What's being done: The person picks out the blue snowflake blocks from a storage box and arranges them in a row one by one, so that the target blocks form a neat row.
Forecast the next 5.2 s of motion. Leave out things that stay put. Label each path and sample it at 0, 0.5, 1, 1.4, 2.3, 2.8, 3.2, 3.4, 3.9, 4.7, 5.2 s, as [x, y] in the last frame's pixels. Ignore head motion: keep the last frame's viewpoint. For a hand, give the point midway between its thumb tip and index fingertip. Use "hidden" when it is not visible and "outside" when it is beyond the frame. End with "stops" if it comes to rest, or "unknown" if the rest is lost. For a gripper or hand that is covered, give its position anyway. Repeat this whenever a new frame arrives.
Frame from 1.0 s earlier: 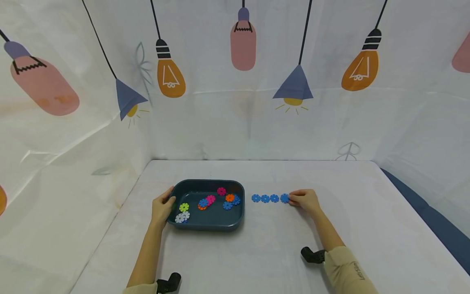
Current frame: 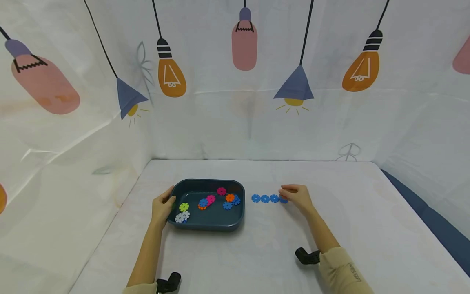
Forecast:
blue snowflake block: hidden hidden hidden hidden [176, 219] [181, 220] [181, 220] [180, 220] [176, 219] [185, 215] [185, 215]
white snowflake block: [185, 215] [185, 215] [185, 215] [185, 215] [185, 217] [185, 218] [188, 202] stops
white snowflake block: [179, 218] [179, 218] [179, 218] [179, 218] [179, 218] [179, 218] [179, 218] [180, 218] [180, 217] [195, 209] [193, 214]
right hand: [283, 190] [242, 189] [205, 203] [187, 212] [176, 223] [186, 222] [189, 211] [180, 220] [177, 222] [194, 207] [190, 214]

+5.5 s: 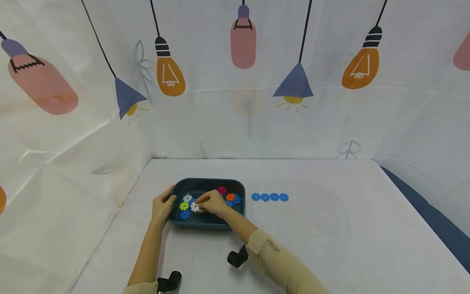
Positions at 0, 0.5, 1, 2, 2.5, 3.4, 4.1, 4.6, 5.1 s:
blue snowflake block: [184, 215] [184, 215] [183, 213] [181, 211] [174, 218] [192, 201] [207, 190] [210, 187] [210, 187]
white snowflake block: [195, 207] [194, 218] [192, 217] [189, 214] [190, 211] [193, 205] [208, 195] [212, 191] [210, 190]
right hand: [195, 208] [188, 216] [171, 222] [181, 210] [175, 223] [191, 204] [207, 194] [212, 191] [211, 192]

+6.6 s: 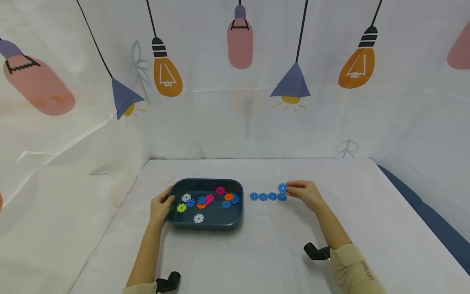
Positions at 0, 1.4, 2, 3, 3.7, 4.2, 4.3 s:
blue snowflake block: [282, 188] [291, 197] stops
blue snowflake block: [190, 203] [190, 203] [190, 203] [190, 203] [181, 210] hidden hidden
right hand: [289, 188] [297, 191] [236, 186] [186, 193] [178, 202] [170, 221] [170, 222]

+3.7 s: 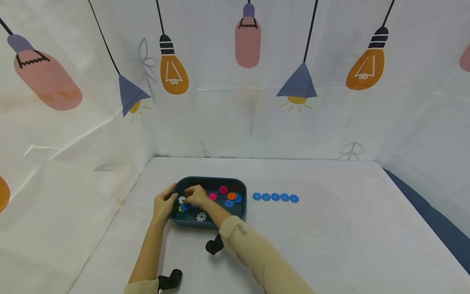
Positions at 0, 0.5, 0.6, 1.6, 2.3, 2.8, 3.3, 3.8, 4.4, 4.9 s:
blue snowflake block: [203, 201] [203, 201] [203, 201] [203, 201] [184, 214] [185, 211] [185, 208] [221, 187] [269, 186] [297, 191]
blue snowflake block: [184, 208] hidden hidden [195, 218] stops
white snowflake block: [181, 199] hidden hidden [195, 196] [192, 194] stops
lime green snowflake block: [180, 209] hidden hidden [190, 219] stops
right hand: [181, 199] [173, 218] [173, 220] [197, 197] [183, 212] [174, 222] [187, 205] [225, 186] [276, 186] [305, 192]

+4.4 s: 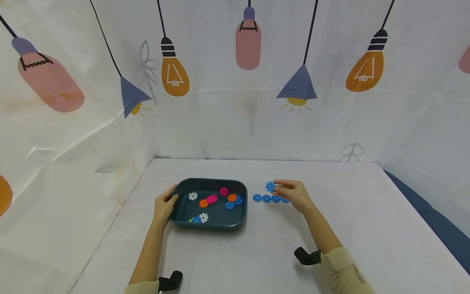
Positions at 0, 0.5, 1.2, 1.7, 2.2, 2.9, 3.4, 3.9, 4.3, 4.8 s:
blue snowflake block: [270, 187] [298, 192] [304, 198] stops
blue snowflake block: [196, 220] [196, 220] [196, 220] [196, 220] [196, 220] [196, 220] [196, 220] [196, 220] [196, 220] [179, 215]
right hand: [276, 187] [306, 194] [314, 199] [313, 200] [313, 198] [312, 194] [263, 186] [220, 194] [199, 216] [178, 220]

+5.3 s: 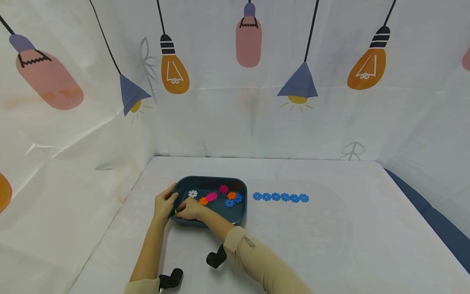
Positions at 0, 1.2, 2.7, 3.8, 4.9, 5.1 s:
blue snowflake block: [174, 212] [188, 200] [293, 186] [313, 199] stops
right hand: [173, 220] [188, 204] [299, 187] [322, 198] [266, 184] [249, 184]

